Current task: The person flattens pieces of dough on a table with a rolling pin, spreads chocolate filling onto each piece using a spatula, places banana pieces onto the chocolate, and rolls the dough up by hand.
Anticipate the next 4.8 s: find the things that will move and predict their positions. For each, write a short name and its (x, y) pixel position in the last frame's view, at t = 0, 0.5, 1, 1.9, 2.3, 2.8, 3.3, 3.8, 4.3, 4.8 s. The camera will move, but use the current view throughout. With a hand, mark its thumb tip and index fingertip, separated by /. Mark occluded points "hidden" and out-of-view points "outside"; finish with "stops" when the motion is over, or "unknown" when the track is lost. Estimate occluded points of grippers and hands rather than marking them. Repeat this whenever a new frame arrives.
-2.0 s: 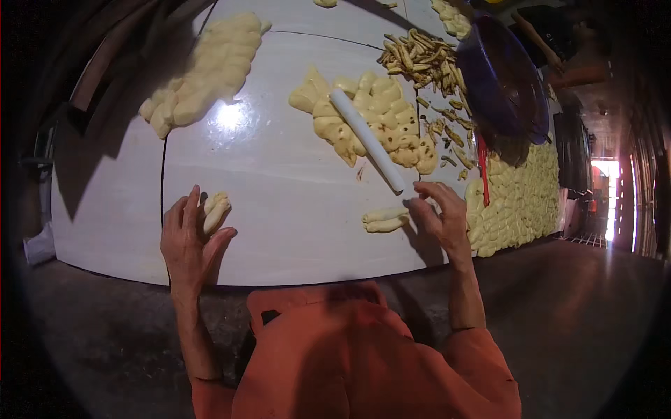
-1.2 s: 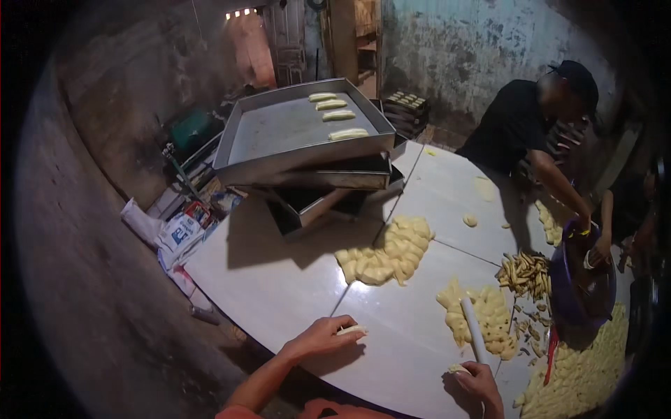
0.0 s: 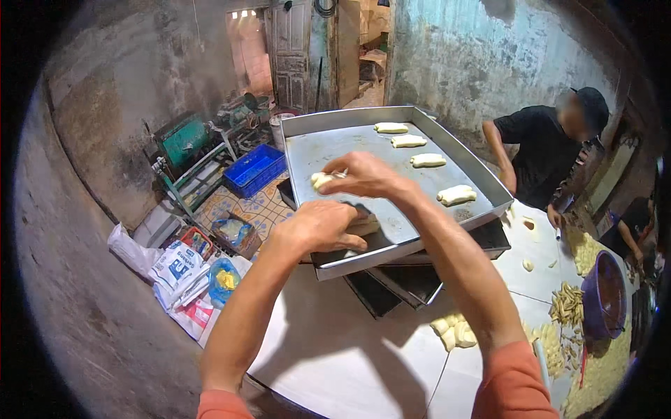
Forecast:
filled dough roll: (361, 224) (341, 203) stops
filled dough roll: (327, 181) (332, 203) hidden hidden hidden hidden hidden hidden hidden hidden
clear plastic bag with yellow grease: hidden hidden hidden hidden outside (516, 412) (533, 407) (521, 404) outside (410, 415)
left hand: (362, 239)/(358, 217) (314, 204)/(314, 197) (284, 209)/(270, 172) (239, 390)/(238, 384) outside outside/(467, 407) (426, 416)/(423, 406) outside/(421, 417) outside outside/(386, 418)
right hand: (322, 190)/(326, 173) (347, 200)/(335, 193) (409, 348)/(404, 338) (484, 408)/(486, 398) outside/(469, 403) (516, 416)/(533, 402) (528, 418)/(541, 407) outside/(511, 409) outside outside/(410, 402)

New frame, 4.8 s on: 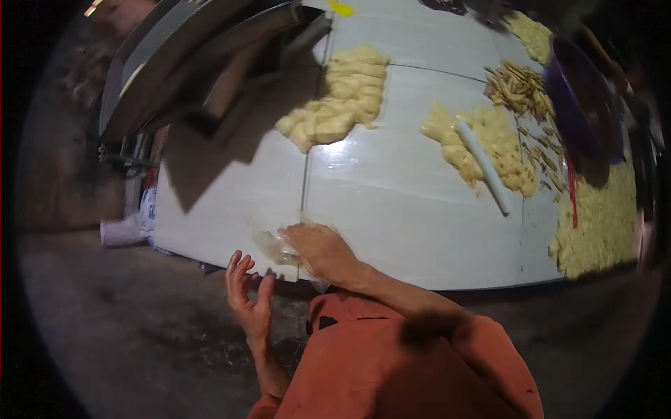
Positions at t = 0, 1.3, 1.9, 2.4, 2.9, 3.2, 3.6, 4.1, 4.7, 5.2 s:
piece of dough: hidden (354, 131) (358, 138) (365, 141) (401, 221) (368, 241) (373, 232) (368, 233) (379, 234) (378, 238)
left hand: (269, 275)/(247, 253) (226, 251)/(223, 250) (211, 280)/(208, 277) (336, 145)/(337, 128) (333, 143)/(333, 124) (325, 179)/(320, 160) (366, 238)/(361, 220) (371, 258)/(366, 235) (386, 277)/(378, 239) (387, 282)/(381, 248)
right hand: (292, 253)/(286, 229) (387, 134)/(393, 129) (376, 143)/(383, 135) (377, 143)/(383, 145) (406, 221)/(418, 209) (374, 239)/(378, 229) (378, 238)/(385, 214) (366, 269)/(367, 228) (395, 268)/(390, 238) (481, 200)/(490, 178)

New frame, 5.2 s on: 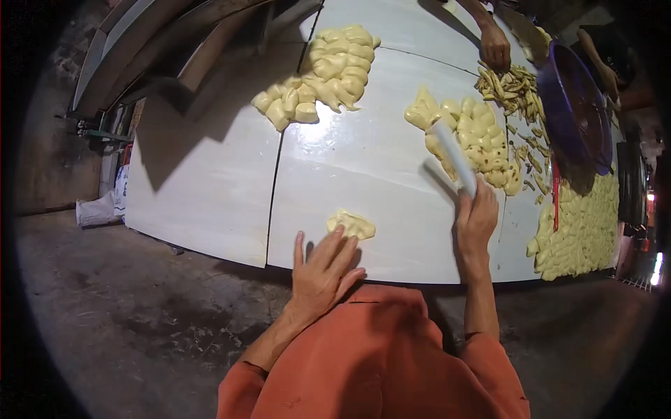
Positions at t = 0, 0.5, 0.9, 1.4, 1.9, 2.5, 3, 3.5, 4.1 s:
white rolling pin: (456, 159) (352, 217) (348, 165) (358, 233) (352, 177) (354, 203) (362, 249) (347, 180) (385, 145)
piece of dough: (351, 225) (350, 228) (348, 208) (352, 214) (349, 198) (351, 198) (347, 206) (349, 207) (344, 201)
left hand: (358, 271)/(353, 236) (329, 215)/(320, 190) (330, 147)/(324, 118) (341, 244)/(329, 213) (330, 122)/(310, 91) (350, 187)/(335, 143) (351, 264)/(335, 230) (318, 148)/(296, 119) (287, 137)/(282, 117)
right hand: (461, 192)/(472, 170) (377, 216)/(381, 188) (366, 184)/(368, 149) (369, 234)/(371, 207) (359, 117)/(373, 87) (366, 200)/(364, 167) (376, 252)/(371, 228) (366, 143)/(373, 116) (345, 136)/(349, 110)

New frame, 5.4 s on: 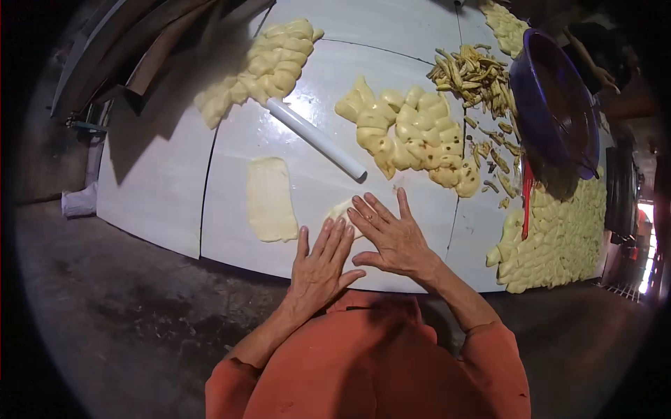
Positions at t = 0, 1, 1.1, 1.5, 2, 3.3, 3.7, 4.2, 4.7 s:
white rolling pin: (317, 139) (351, 222) (354, 211) (341, 172) (353, 209) (344, 173) (459, 182) (456, 194) (456, 194)
piece of dough: (344, 217) (349, 219) (354, 213) (345, 199) (351, 202) (352, 204) (357, 211) (351, 208) (351, 208)
left hand: (363, 270)/(349, 227) (339, 224)/(319, 193) (333, 200)/(317, 171) (335, 133)/(312, 101) (341, 185)/(331, 149) (315, 143)/(309, 115) (367, 212)/(354, 170) (350, 128)/(342, 107) (344, 113)/(337, 108)
right hand: (352, 258)/(350, 209) (371, 216)/(371, 186) (369, 193)/(375, 161) (353, 175)/(356, 143) (366, 210)/(364, 177) (364, 188)/(361, 159) (455, 195)/(468, 179) (394, 117)/(397, 108) (371, 95)/(372, 86)

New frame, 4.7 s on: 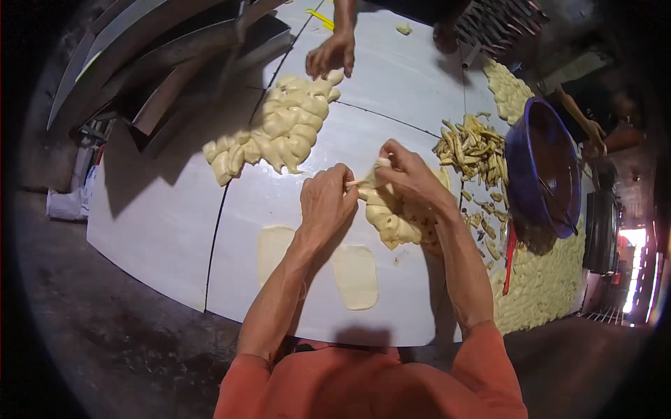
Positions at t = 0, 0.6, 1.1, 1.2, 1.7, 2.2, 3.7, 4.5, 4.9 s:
white rolling pin: (450, 263) (450, 263) (450, 263) (450, 263) (450, 263) (450, 263) (450, 263) (435, 282) (417, 291)
piece of dough: (375, 174) (388, 163) (422, 124) (435, 108) (405, 153) (466, 163) (398, 299) (411, 298) (414, 299)
left hand: (354, 183)/(347, 176) (377, 182)/(369, 171) (372, 183)/(369, 176) (372, 182)/(369, 167) (395, 166)/(393, 160) (385, 174)/(382, 169) (400, 335)/(399, 301) (405, 342)/(404, 313) (398, 290)/(391, 261)
right hand: (382, 169)/(383, 157) (391, 168)/(387, 157) (422, 118)/(417, 108) (431, 104)/(428, 93) (400, 155)/(401, 133) (465, 171)/(460, 147) (393, 326)/(400, 287) (447, 295)/(454, 277) (434, 273)/(438, 249)

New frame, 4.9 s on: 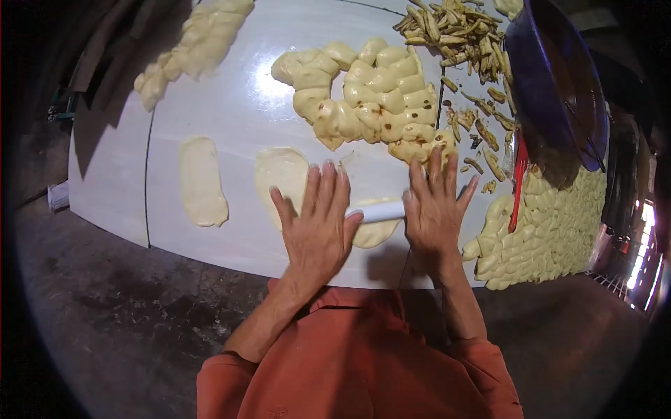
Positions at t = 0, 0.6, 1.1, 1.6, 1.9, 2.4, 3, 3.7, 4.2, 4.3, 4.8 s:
white rolling pin: (377, 212) (379, 186) (377, 213) (371, 250) (372, 227) (364, 175) (430, 185) stops
red spatula: (519, 182) (519, 182) (519, 182) (519, 182) (519, 182) (519, 182) (519, 182) (519, 182) (517, 164) (524, 169) (569, 115)
piece of dough: (374, 223) (372, 218) (377, 210) (372, 216) (373, 221) (370, 224) (383, 216) stops
left hand: (354, 209)/(341, 170) (359, 168)/(352, 117) (366, 204)/(363, 166) (356, 263)/(351, 230) (354, 223)/(342, 187) (353, 117)/(343, 76) (312, 266)/(295, 218) (289, 211)/(270, 159) (292, 196)/(273, 146) (288, 195)/(263, 149) unknown
right hand: (407, 189)/(410, 156) (397, 200)/(403, 174) (392, 206)/(396, 171) (392, 253)/(390, 231) (394, 208)/(403, 174) (392, 191)/(389, 160) (305, 267)/(305, 218) (312, 194)/(325, 150) (515, 182)/(524, 174) (526, 192)/(531, 182) (561, 105)/(563, 95)

